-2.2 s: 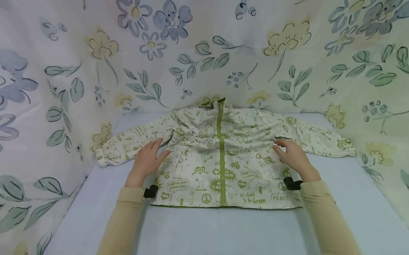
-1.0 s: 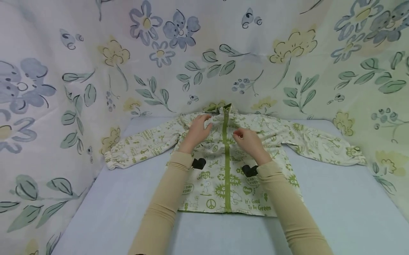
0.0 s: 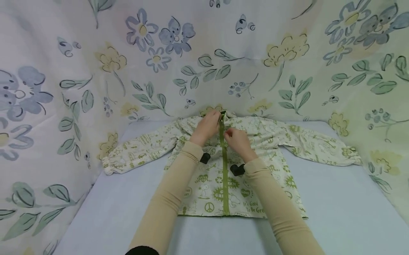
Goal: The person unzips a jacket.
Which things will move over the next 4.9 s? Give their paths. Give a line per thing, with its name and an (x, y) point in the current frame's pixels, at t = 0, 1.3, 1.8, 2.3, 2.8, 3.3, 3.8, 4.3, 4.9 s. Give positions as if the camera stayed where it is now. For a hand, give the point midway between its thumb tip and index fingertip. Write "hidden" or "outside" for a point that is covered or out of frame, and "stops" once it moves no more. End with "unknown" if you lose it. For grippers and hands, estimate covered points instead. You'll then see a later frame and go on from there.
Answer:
left hand: (218, 120) (219, 124) (218, 122) (217, 121) (216, 119) (215, 115) (212, 112) (209, 108) (204, 103)

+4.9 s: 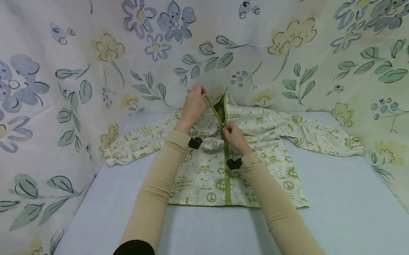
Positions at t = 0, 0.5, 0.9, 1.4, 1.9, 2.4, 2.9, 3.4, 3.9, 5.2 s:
left hand: (205, 93) (202, 90) (201, 89) (195, 84) (196, 88) (223, 121) (222, 128) (220, 120) (217, 116) (211, 109)
right hand: (223, 131) (223, 133) (222, 134) (222, 137) (223, 136) (225, 132) (226, 132) (225, 133) (225, 137) (224, 146)

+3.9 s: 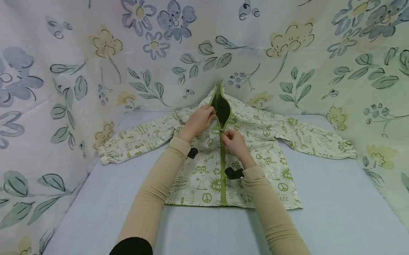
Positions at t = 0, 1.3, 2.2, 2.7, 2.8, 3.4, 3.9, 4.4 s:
left hand: (214, 116) (209, 109) (206, 105) (203, 103) (203, 103) (200, 102) (199, 102) (196, 100)
right hand: (222, 138) (221, 147) (221, 155) (222, 161) (222, 162) (223, 168) (224, 173) (224, 176)

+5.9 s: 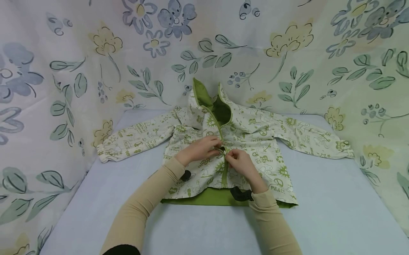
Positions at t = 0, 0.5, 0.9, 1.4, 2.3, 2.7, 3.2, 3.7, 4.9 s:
left hand: (220, 153) (219, 147) (219, 142) (213, 135) (211, 132) (209, 130) stops
right hand: (226, 159) (225, 158) (224, 162) (225, 165) (225, 166) (226, 166) (226, 167) (226, 168) (236, 190)

